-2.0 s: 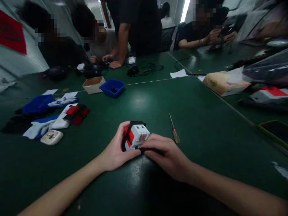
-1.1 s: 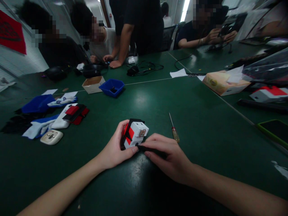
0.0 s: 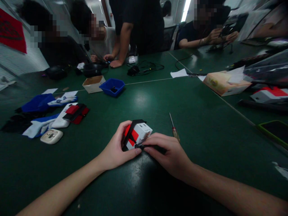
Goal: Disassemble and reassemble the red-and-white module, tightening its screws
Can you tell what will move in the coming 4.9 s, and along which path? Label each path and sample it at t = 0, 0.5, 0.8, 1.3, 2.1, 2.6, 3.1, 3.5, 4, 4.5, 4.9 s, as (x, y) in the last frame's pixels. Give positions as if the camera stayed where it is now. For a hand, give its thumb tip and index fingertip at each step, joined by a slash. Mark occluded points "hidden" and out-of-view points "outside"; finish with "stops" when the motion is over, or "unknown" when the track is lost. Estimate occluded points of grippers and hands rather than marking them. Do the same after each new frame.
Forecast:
red-and-white module with black bracket: (137, 135) (136, 135) (136, 135) (136, 135) (137, 135) (135, 135) (138, 141) (140, 144) stops
left hand: (141, 150)/(135, 124) (141, 151)/(133, 124) (141, 150)/(133, 124) (141, 150)/(133, 124) (140, 149)/(132, 125) (139, 146)/(131, 124) (136, 142)/(138, 129) (138, 142)/(142, 132) (140, 146)/(143, 131) (138, 144)/(142, 132) (139, 143)/(143, 132)
right hand: (145, 148)/(140, 148) (145, 148)/(140, 147) (145, 148)/(140, 147) (145, 147)/(140, 147) (144, 149)/(139, 147) (146, 145)/(145, 145) (145, 148)/(146, 146) (146, 151)/(146, 150) stops

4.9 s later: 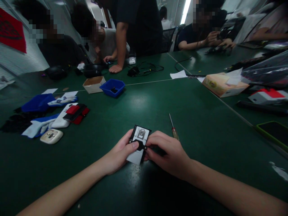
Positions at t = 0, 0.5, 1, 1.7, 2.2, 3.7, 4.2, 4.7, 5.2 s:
red-and-white module with black bracket: (139, 144) (139, 144) (140, 146) (138, 145) (133, 141) (127, 135) (128, 134) stops
screwdriver with yellow-and-red handle: (173, 129) (173, 129) (173, 129) (173, 129) (167, 125) hidden hidden (157, 149) (156, 152)
left hand: (140, 143)/(143, 132) (139, 144)/(142, 132) (144, 150)/(142, 129) (141, 146)/(139, 130) (135, 141)/(134, 128) (131, 133)/(127, 124) (132, 133)/(128, 125) (134, 135)/(129, 125) (134, 136)/(130, 124)
right hand: (148, 149)/(145, 150) (147, 152)/(144, 150) (138, 174)/(143, 133) (138, 173)/(143, 130) (171, 131)/(166, 124) unknown

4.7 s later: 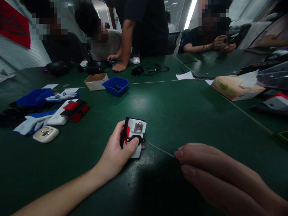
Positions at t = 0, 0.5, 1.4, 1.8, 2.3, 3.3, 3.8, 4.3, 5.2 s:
screwdriver with yellow-and-red handle: (174, 157) (175, 162) (174, 165) (173, 162) (172, 163) (181, 158) (179, 167) (179, 169) (168, 175)
right hand: (195, 185)/(177, 171) (180, 176)/(170, 170) (192, 185)/(176, 179) (188, 179)/(173, 177) (186, 178)/(172, 176) (190, 173)/(179, 165) (186, 184)/(176, 178) (193, 184)/(178, 181) (185, 194)/(168, 187)

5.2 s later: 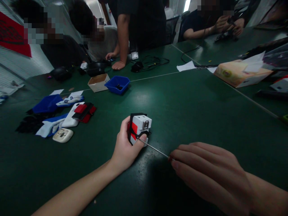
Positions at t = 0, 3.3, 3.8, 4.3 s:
red-and-white module with black bracket: (140, 128) (145, 125) (148, 126) (148, 126)
screwdriver with yellow-and-red handle: (170, 158) (188, 146) (175, 149) (166, 150)
left hand: (146, 134)/(135, 118) (150, 126)/(142, 116) (155, 134)/(146, 116) (154, 133)/(146, 116)
right hand: (186, 173)/(171, 168) (191, 154)/(192, 144) unknown

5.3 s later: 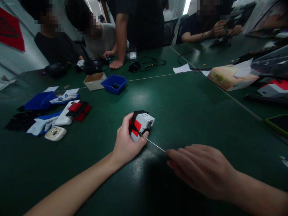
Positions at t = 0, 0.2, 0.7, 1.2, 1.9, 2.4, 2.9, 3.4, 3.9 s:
red-and-white module with black bracket: (141, 125) (138, 123) (139, 124) (141, 125) (143, 126) (145, 128) (117, 106) (92, 89) (91, 94)
screwdriver with yellow-and-red handle: (166, 152) (166, 148) (163, 148) (164, 153) (165, 151) (163, 157) (162, 158) (160, 159) (159, 160)
left hand: (147, 132)/(138, 115) (144, 129)/(134, 113) (145, 131)/(135, 113) (145, 131)/(136, 114) (146, 134)/(138, 114) (148, 137)/(141, 116) (117, 113)/(113, 97) (100, 95)/(92, 86) (91, 104)/(83, 98)
right hand: (174, 161)/(166, 159) (162, 154)/(162, 153) (159, 147)/(162, 154) (160, 148)/(160, 165) (157, 152)/(166, 157) (158, 154)/(162, 162) (158, 159)/(165, 168) (159, 163)/(163, 169) (157, 166)/(161, 170)

